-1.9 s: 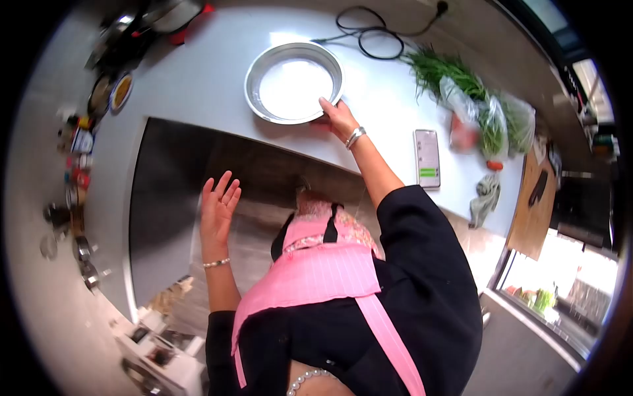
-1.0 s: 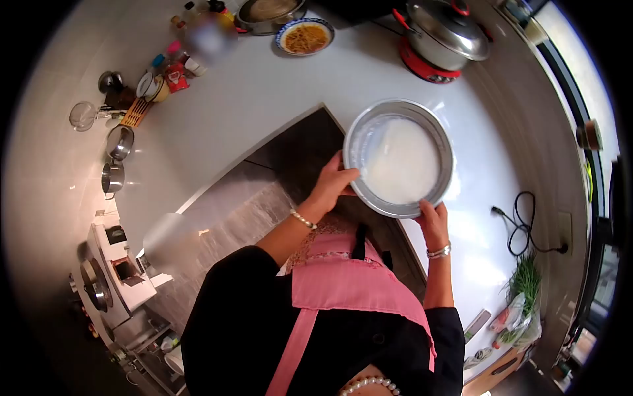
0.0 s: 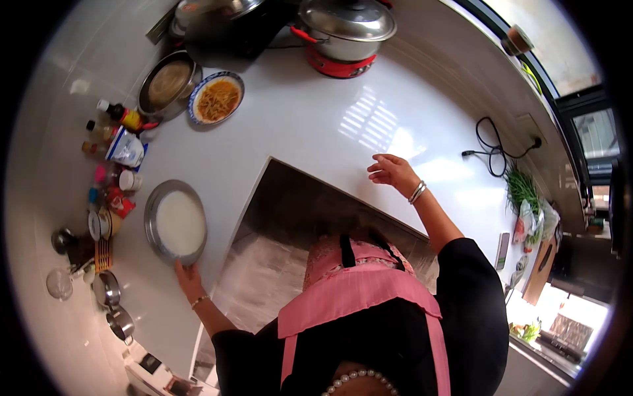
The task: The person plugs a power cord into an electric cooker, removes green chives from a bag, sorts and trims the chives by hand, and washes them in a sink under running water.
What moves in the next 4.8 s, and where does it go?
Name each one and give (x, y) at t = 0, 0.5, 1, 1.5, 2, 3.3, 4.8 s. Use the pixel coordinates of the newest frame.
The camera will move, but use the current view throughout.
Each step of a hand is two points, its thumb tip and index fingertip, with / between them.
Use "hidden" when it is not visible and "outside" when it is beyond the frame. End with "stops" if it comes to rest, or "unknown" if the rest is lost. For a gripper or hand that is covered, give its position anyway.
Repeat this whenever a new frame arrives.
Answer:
red and steel electric cooker with lid: (343, 33) (343, 33) (344, 25) (393, 71) (417, 120) (428, 133) (443, 124)
black power cord: (494, 149) (494, 149) (494, 149) (494, 149) (494, 149) (493, 146) (488, 136)
left hand: (181, 263)/(177, 257) (171, 205)/(165, 200) (289, 32)/(282, 32) (338, 39)/(336, 33) (422, 61)/(418, 53) (424, 68)/(422, 72) (426, 116)/(427, 117)
right hand: (380, 156)/(374, 159) (427, 78)/(420, 78) (394, 10)/(391, 12) (455, 85)/(449, 86) (474, 177)/(468, 179) (470, 149)/(468, 153) (451, 126)/(449, 132)

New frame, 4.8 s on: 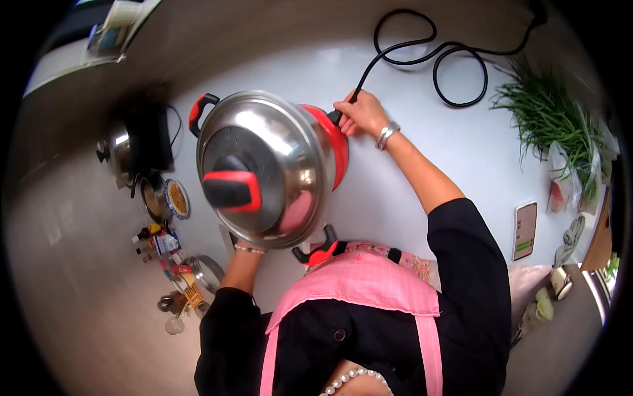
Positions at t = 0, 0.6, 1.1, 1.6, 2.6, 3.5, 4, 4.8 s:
red and steel electric cooker with lid: (267, 168) (295, 156) stops
bunch of green chives: (549, 117) (549, 117) (549, 117) (549, 117) (549, 117) (549, 117) (556, 131) (555, 122)
clear plastic chive bag: (589, 170) (589, 170) (589, 170) (587, 170) (595, 176) (585, 183) (600, 183) (595, 135)
left hand: (240, 180)/(257, 163) (286, 232)/(288, 227) (333, 269)/(335, 265) (447, 293)/(454, 290) (590, 164)/(601, 163) (583, 169)/(596, 166) (589, 155)/(595, 149) (585, 85)/(581, 90)
right hand: (337, 104)/(345, 109) (417, 145)/(411, 139) (426, 283)/(426, 273) (607, 207)/(610, 197) (608, 210)/(609, 210) (600, 202)/(601, 191) unknown

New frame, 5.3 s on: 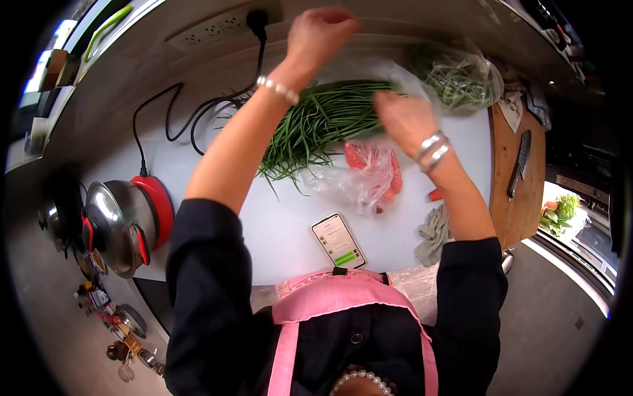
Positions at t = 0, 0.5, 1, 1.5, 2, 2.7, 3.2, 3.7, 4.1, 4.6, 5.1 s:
bunch of green chives: (321, 117) (321, 117) (321, 117) (327, 108) (342, 103) (339, 99) (314, 95) (307, 99) (313, 102) (160, 94) (147, 208)
clear plastic chive bag: (396, 91) (406, 103) (429, 116) stops
left hand: (354, 27)/(354, 31) (379, 99)/(390, 90) (384, 123)/(393, 97) (390, 105)/(394, 92) (374, 87)/(379, 78) (370, 88)/(373, 73) (350, 68)/(353, 57) (331, 72)/(340, 64) (339, 78)/(343, 70) (38, 123)/(41, 93) unknown
right hand: (387, 113)/(385, 108) (435, 108)/(430, 94) (413, 113)/(403, 92) (412, 112)/(408, 90) (403, 109)/(404, 92) (387, 95)/(388, 92) (372, 111)/(384, 84) (353, 96)/(354, 79) (343, 117)/(341, 90) (345, 112)/(341, 91) (352, 134)/(350, 103)

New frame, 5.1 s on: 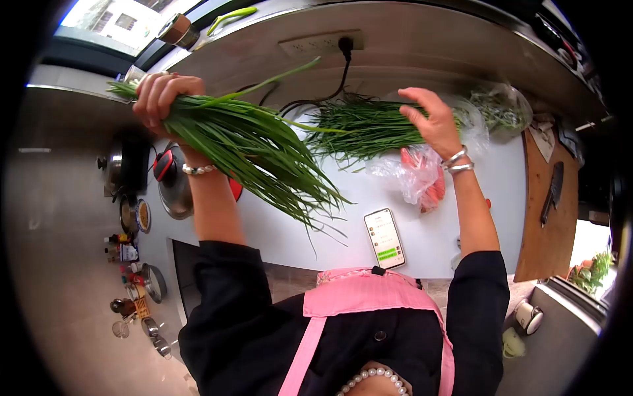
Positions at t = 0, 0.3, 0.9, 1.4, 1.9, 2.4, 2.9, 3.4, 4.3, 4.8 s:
bunch of green chives: (242, 144) (297, 164) (407, 243) (423, 263) (403, 261) (380, 270) (388, 265) (367, 279) (390, 261) (395, 264)
left hand: (133, 99)/(138, 104) (197, 103)/(202, 108) (375, 158)/(364, 184) (395, 210)/(387, 224) (373, 200)/(372, 210) (355, 222)/(363, 213) (391, 214)/(389, 222) (359, 250)/(362, 239) (395, 205)/(396, 220) (400, 211)/(398, 224)
right hand: (405, 115)/(404, 94) (381, 190)/(381, 177) (521, 270)/(511, 263) (453, 304)/(464, 292) (438, 284)/(442, 279) (425, 284)/(432, 280) (426, 274)/(439, 269) (428, 297)/(443, 297) (417, 291)/(431, 294) (442, 313)/(444, 303)

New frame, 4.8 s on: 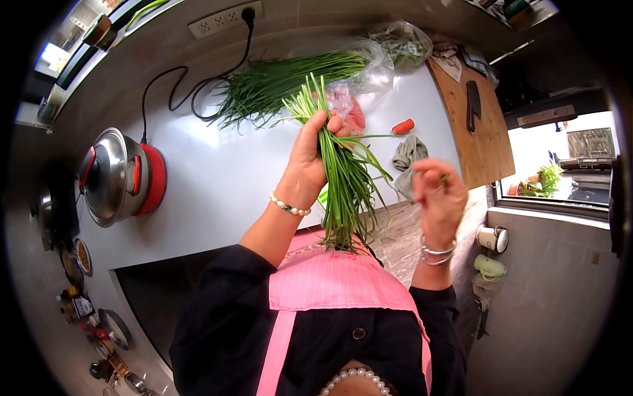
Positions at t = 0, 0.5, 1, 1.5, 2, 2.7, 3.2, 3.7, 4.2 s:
bunch of green chives: (338, 163) (340, 168) (313, 168) (291, 174) (256, 190) (231, 212) (182, 254) stops
left hand: (324, 108)/(327, 120) (329, 110)/(332, 122) (297, 121)/(298, 130) (269, 131)/(273, 137) (228, 150)/(233, 157) (195, 181)/(200, 185) (135, 240)/(139, 239) (125, 253)/(132, 254) (127, 244)/(133, 247)
right hand: (412, 172)/(407, 166) (368, 147)/(364, 147) (379, 125)/(372, 128) (300, 162)/(303, 154) (256, 182)/(255, 173) (224, 200)/(221, 193) (239, 169)/(237, 162) (235, 182)/(231, 181) (208, 241)/(200, 237)

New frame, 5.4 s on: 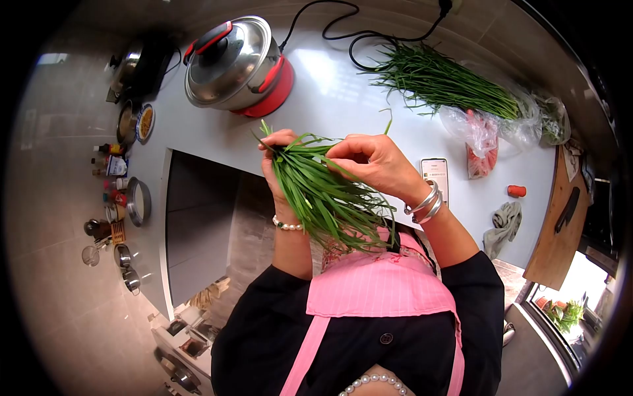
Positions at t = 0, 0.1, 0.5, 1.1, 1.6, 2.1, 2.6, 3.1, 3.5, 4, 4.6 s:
bunch of green chives: (318, 186) (318, 186) (326, 179) (325, 158) (325, 156) (337, 158) (333, 155) (328, 156) (328, 157) (336, 159) (335, 158)
left hand: (263, 142)/(262, 148) (265, 140)/(263, 148) (274, 136)/(273, 148) (273, 135)/(277, 144) (280, 132)/(284, 144) (290, 135)/(291, 145) (287, 139)/(289, 146) (281, 140)/(285, 148) (280, 140)/(283, 149) stops
right hand: (335, 162)/(331, 161) (334, 161)/(332, 159) (352, 132)/(347, 135) (362, 166)/(359, 158) (351, 161)/(352, 156) (362, 161)/(365, 158) (359, 171)/(364, 166) (352, 166)/(356, 166) (351, 164)/(353, 162) (372, 148)/(371, 141) (369, 149)/(369, 147)

